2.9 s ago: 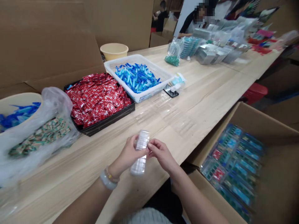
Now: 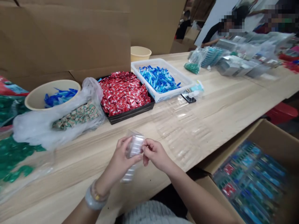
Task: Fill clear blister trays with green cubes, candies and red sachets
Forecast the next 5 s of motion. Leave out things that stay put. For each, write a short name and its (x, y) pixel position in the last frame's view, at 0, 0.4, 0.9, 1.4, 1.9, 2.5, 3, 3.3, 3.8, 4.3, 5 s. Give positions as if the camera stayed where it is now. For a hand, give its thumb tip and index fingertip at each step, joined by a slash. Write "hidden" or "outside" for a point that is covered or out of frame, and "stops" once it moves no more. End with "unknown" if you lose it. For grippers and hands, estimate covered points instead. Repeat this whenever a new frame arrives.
stack of clear blister trays: (133, 157) (118, 146) (129, 166) (117, 163) (130, 186) (125, 202) (121, 172) (100, 210) (75, 195) (95, 194) (71, 208)
clear blister tray: hidden hidden hidden (150, 161) (147, 145) (147, 145) (147, 145) hidden hidden hidden hidden
clear blister tray: hidden hidden hidden hidden hidden (148, 184) (161, 166) (161, 166) (161, 166) (161, 166) hidden
clear blister tray: hidden hidden hidden hidden hidden hidden hidden hidden (90, 184) (111, 146) (111, 146)
left hand: (141, 157)/(133, 139) (122, 135)/(119, 132) (137, 159)/(134, 145) (131, 156)/(127, 144) (143, 184)/(139, 160) (132, 188)/(131, 167) (125, 157)/(129, 155) (115, 198)/(116, 174) (76, 182)/(78, 166) (100, 183)/(102, 165) (81, 186)/(84, 171)
right hand: (141, 150)/(143, 153) (151, 127)/(152, 129) (135, 149)/(137, 150) (159, 156)/(160, 160) (141, 168)/(143, 166) (162, 189)/(164, 192) (179, 180)/(181, 182) (111, 188)/(116, 184) (101, 172)/(108, 173) (108, 169)/(114, 166) (120, 176)/(125, 177)

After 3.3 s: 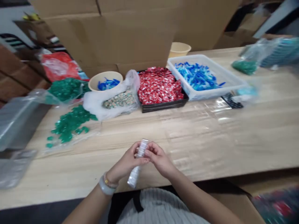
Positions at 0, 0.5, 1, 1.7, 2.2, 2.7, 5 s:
stack of clear blister trays: (138, 164) (121, 148) (132, 153) (119, 155) (148, 169) (152, 168) hidden
clear blister tray: hidden (132, 144) (145, 124) (145, 124) (145, 124) hidden hidden
clear blister tray: hidden hidden hidden (148, 153) (147, 143) (147, 143) hidden
left hand: (150, 160)/(149, 145) (123, 139)/(122, 132) (138, 147)/(137, 137) (127, 143)/(126, 135) (151, 188)/(156, 167) (170, 186)/(172, 167) outside
right hand: (147, 152)/(149, 152) (139, 139)/(143, 143) (143, 140)/(146, 140) (155, 146)/(157, 150) (169, 145)/(170, 147) (159, 146)/(160, 147) outside

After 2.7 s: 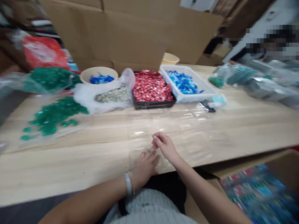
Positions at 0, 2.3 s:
right hand: (154, 136)/(154, 138) outside

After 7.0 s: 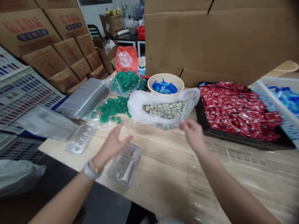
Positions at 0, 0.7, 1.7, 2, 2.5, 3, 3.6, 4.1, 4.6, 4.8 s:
thick stack of clear blister trays: (126, 164) hidden (159, 172) (167, 187) (167, 188) (164, 189) (160, 189) (165, 201) (145, 164) (139, 153)
clear blister tray: hidden hidden hidden hidden hidden (166, 174) (173, 144) stops
clear blister tray: hidden hidden hidden hidden hidden hidden hidden hidden (172, 181) (171, 169)
right hand: (177, 123)/(175, 124) (157, 152)/(155, 140) (177, 159)/(174, 159) (177, 176)/(175, 170) (180, 177)/(177, 175) (185, 171)/(184, 173) (171, 173)/(171, 168) (176, 184)/(175, 181) (196, 200)/(198, 201) (185, 202)/(183, 201)

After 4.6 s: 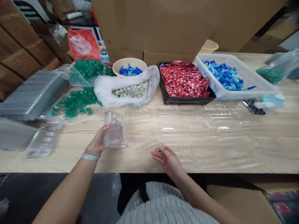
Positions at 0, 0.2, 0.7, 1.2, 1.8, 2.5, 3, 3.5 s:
thick stack of clear blister trays: (115, 133) (109, 127) (127, 169) (104, 178) (103, 175) (93, 179) (103, 170) hidden
clear blister tray: (146, 144) (144, 136) (144, 136) (144, 136) (144, 136) (144, 136) hidden hidden
clear blister tray: hidden hidden hidden (158, 168) (142, 176) (141, 161) (123, 171) (123, 171)
right hand: (160, 146)/(163, 148) (153, 150)/(153, 151) (134, 156)/(137, 152) (170, 170)/(172, 172) (148, 193)/(142, 182) (145, 169)/(144, 158) (103, 155)/(108, 150) (111, 142)/(114, 142)

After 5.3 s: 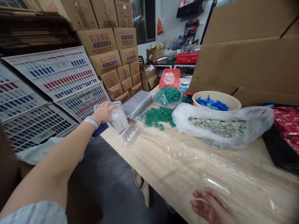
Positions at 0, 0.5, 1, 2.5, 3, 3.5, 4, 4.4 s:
clear blister tray: (180, 150) (180, 150) (180, 150) (193, 155) hidden hidden hidden hidden
clear blister tray: (182, 187) hidden hidden (188, 192) hidden hidden hidden hidden
left hand: (114, 121)/(118, 106) (112, 118)/(117, 113) (106, 116)/(111, 112) (187, 167)/(194, 165) (203, 119)/(205, 118) (196, 116)/(198, 112) (198, 119)/(197, 119) (205, 117)/(205, 118)

